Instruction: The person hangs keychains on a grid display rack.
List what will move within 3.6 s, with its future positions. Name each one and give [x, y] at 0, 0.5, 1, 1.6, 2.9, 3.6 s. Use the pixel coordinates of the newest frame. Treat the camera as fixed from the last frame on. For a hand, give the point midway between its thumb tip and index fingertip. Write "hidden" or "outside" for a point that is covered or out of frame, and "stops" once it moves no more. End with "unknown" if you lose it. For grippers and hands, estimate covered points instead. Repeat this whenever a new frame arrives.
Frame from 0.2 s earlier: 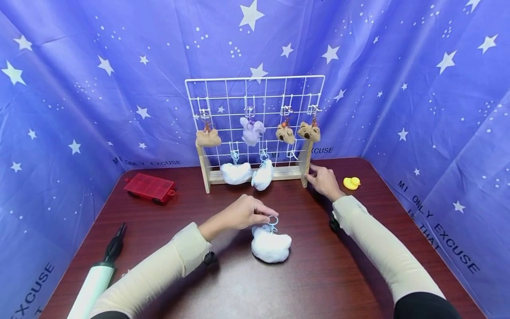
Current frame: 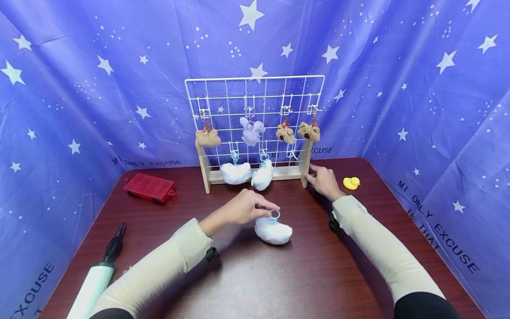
white plush keychain: [273, 231] [279, 220] [289, 207] [295, 192] [294, 179] [294, 177]
left hand: [280, 213] [285, 200] [295, 187] [300, 172] [299, 158] [297, 157]

